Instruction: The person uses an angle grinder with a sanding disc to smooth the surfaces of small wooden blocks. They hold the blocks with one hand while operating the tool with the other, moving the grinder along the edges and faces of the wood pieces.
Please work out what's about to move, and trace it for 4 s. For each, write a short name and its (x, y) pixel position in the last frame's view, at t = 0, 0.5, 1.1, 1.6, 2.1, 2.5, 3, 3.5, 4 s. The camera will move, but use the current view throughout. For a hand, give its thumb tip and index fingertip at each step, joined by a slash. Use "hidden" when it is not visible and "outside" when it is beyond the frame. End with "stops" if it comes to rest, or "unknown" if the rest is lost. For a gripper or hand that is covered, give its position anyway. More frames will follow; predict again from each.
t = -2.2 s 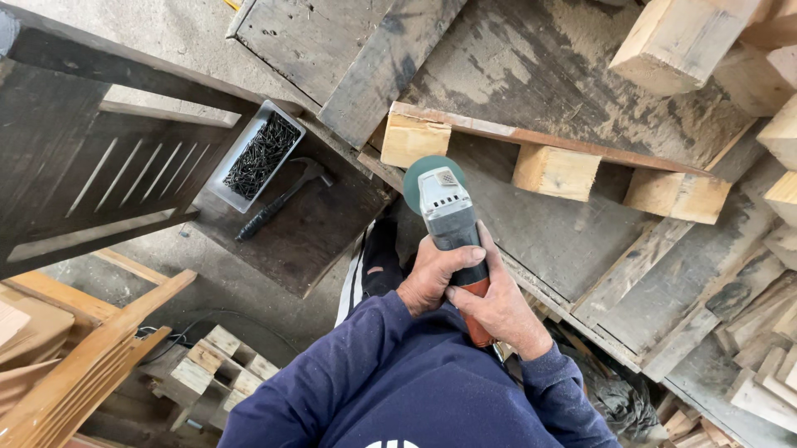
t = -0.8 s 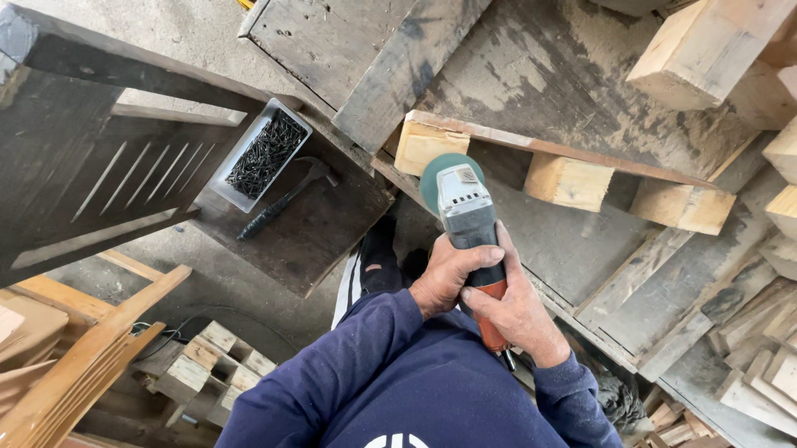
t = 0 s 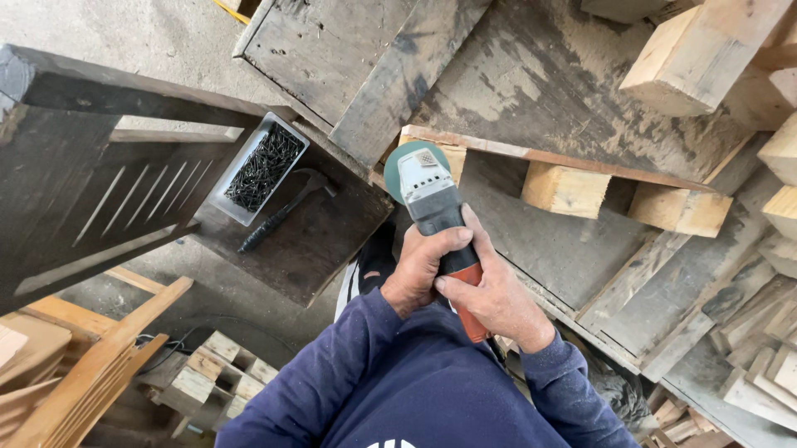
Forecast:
angle grinder with green sanding disc: (441, 224) (471, 222) (516, 224) (449, 194) (504, 200) (529, 202) (551, 209) (500, 210) (485, 226)
left hand: (461, 232)/(462, 219) (491, 230)/(490, 216) (534, 238)/(535, 230) (469, 201)/(468, 189) (524, 208)/(523, 201) (552, 212)/(550, 204) (572, 222)/(569, 217) (522, 222)/(519, 213) (509, 241)/(505, 229)
right hand: (441, 283)/(466, 206) (463, 275)/(497, 203) (498, 279)/(542, 219) (443, 249)/(476, 177) (488, 249)/(532, 185) (515, 248)/(556, 190) (530, 258)/(576, 201) (496, 266)/(526, 198) (482, 283)/(511, 216)

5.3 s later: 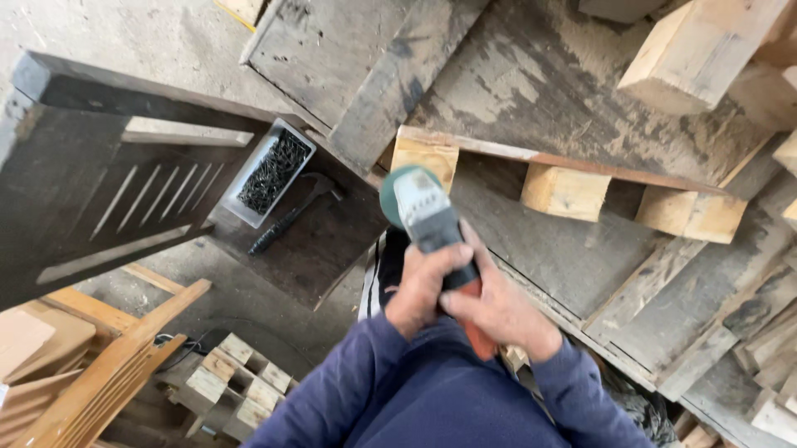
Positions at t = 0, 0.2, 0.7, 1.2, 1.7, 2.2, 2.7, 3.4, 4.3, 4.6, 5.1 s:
angle grinder with green sanding disc: (438, 241) (440, 228) (476, 260) (536, 293) (546, 264) (553, 260) (564, 276) (594, 260) (590, 285) (594, 265) (573, 273)
left hand: (464, 244)/(463, 230) (465, 247)/(465, 234) (496, 277)/(497, 257) (556, 308)/(554, 289) (568, 288)/(565, 278) (575, 287)/(572, 277) (587, 288)/(584, 276) (610, 294)/(606, 286) (621, 293)/(616, 281) (613, 294)/(610, 284) (597, 279)/(595, 266)
right hand: (449, 300)/(465, 221) (448, 295)/(467, 216) (473, 317)/(506, 244) (519, 350)/(562, 283) (535, 322)/(574, 259) (539, 317)/(579, 257) (552, 333)/(593, 263) (578, 318)/(617, 261) (577, 331)/(619, 268) (579, 320)/(619, 262) (563, 322)/(604, 255)

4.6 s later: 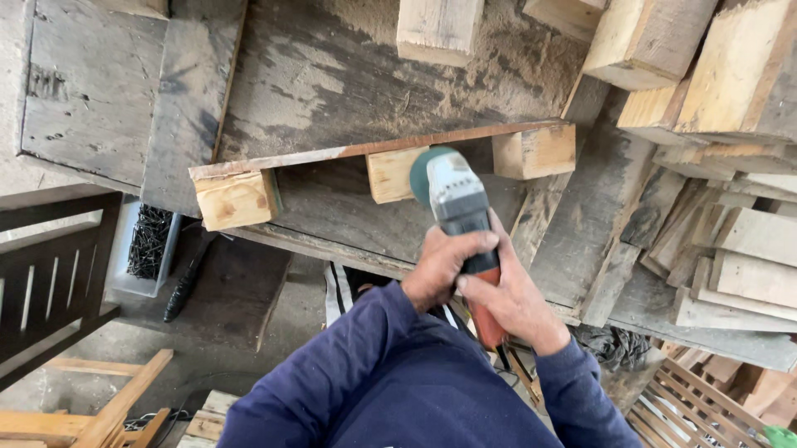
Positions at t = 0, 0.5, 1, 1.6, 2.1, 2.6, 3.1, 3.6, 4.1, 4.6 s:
angle grinder with green sanding disc: (466, 228) (447, 244) (437, 241) (427, 223) (438, 273) (422, 276) (451, 263) (474, 258) (468, 257) (467, 256)
left hand: (489, 249)/(489, 239) (468, 241)/(469, 228) (460, 241)/(461, 226) (452, 240)/(453, 227) (458, 277)/(455, 257) (443, 288)/(440, 267) (473, 277)/(467, 255) (498, 268)/(491, 246) (492, 274)/(488, 258) (490, 258)/(488, 242)
right hand: (464, 286)/(489, 215) (447, 295)/(467, 216) (440, 297)/(460, 218) (435, 282)/(453, 207) (440, 327)/(460, 248) (433, 335)/(447, 253) (451, 318)/(473, 242) (469, 306)/(493, 238) (463, 312)/(488, 245) (463, 303)/(488, 234)

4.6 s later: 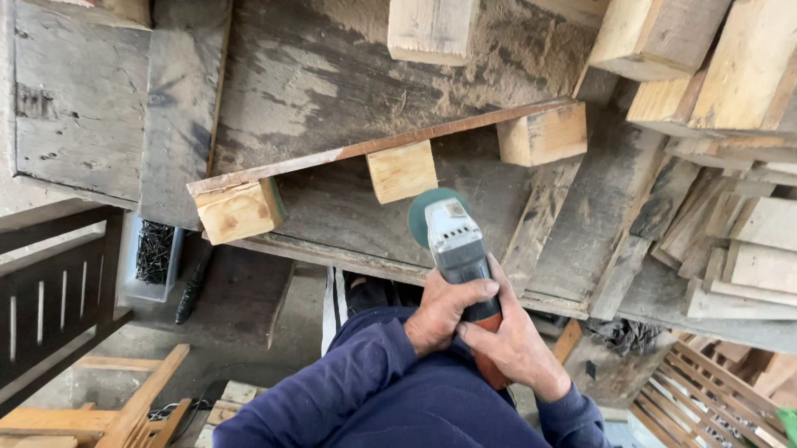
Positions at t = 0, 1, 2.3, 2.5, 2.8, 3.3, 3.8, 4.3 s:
angle grinder with green sanding disc: (464, 271) (447, 223) (579, 229) (583, 193) (582, 201) (595, 177) (617, 187) (619, 189)
left hand: (488, 275)/(487, 255) (470, 249)/(470, 238) (605, 236)/(600, 230) (611, 215)/(604, 207) (611, 215)/(601, 205) (625, 201)/(615, 197) (648, 203)/(634, 190) (656, 198)/(643, 186)
right hand: (461, 321)/(486, 246) (445, 288)/(472, 218) (561, 279)/(606, 219) (578, 250)/(608, 185) (583, 256)/(604, 190) (598, 230)/(617, 171) (614, 234)/(637, 178) (613, 238)/(634, 186)

